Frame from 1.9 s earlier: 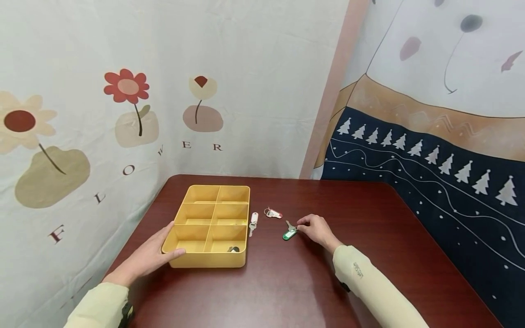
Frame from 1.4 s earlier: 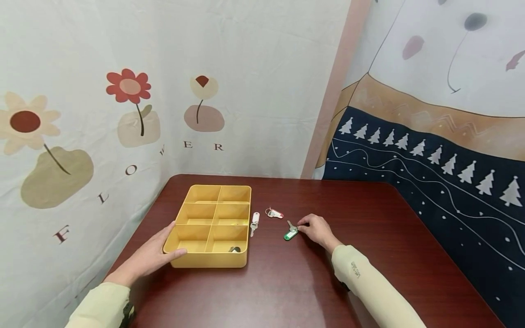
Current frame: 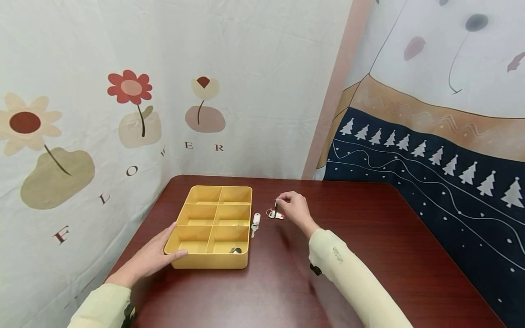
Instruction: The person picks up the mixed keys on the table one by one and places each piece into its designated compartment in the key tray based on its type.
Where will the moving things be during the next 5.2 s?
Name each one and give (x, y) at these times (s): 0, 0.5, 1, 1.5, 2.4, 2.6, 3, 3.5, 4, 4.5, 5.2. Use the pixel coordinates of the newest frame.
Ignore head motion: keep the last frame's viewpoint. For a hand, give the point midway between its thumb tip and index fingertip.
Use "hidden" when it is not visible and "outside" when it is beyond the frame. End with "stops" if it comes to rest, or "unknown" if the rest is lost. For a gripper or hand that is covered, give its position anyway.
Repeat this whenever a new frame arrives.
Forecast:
key with green tag: (276, 208) (271, 206) (273, 208) (273, 208) (250, 193) (235, 191) (216, 189) (211, 202) stops
right hand: (270, 202) (264, 199) (266, 201) (267, 202) (241, 186) (227, 183) (206, 182) (209, 180) (235, 183) (252, 203) (250, 226)

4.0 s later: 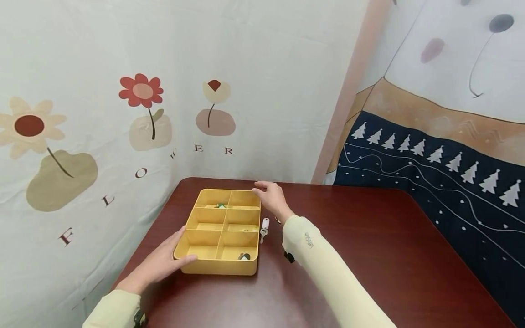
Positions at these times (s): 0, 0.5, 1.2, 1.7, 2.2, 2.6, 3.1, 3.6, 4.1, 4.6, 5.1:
key with pale pink tag: (265, 228) (265, 228) (265, 228) (264, 229) (265, 228) (267, 212) (245, 202) (216, 212) hidden hidden hidden
right hand: (245, 187) (261, 208) (259, 231) (260, 233) (260, 222) (261, 205) (237, 197) (208, 207) (214, 203) (255, 195) (276, 208)

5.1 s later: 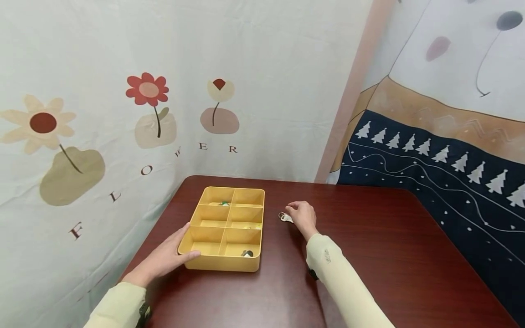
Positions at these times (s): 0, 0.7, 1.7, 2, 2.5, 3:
key with red tag: (286, 218) (283, 217) (282, 217) (272, 206) (248, 205) hidden
right hand: (279, 207) (276, 214) (274, 211) (265, 203) (240, 200) unknown

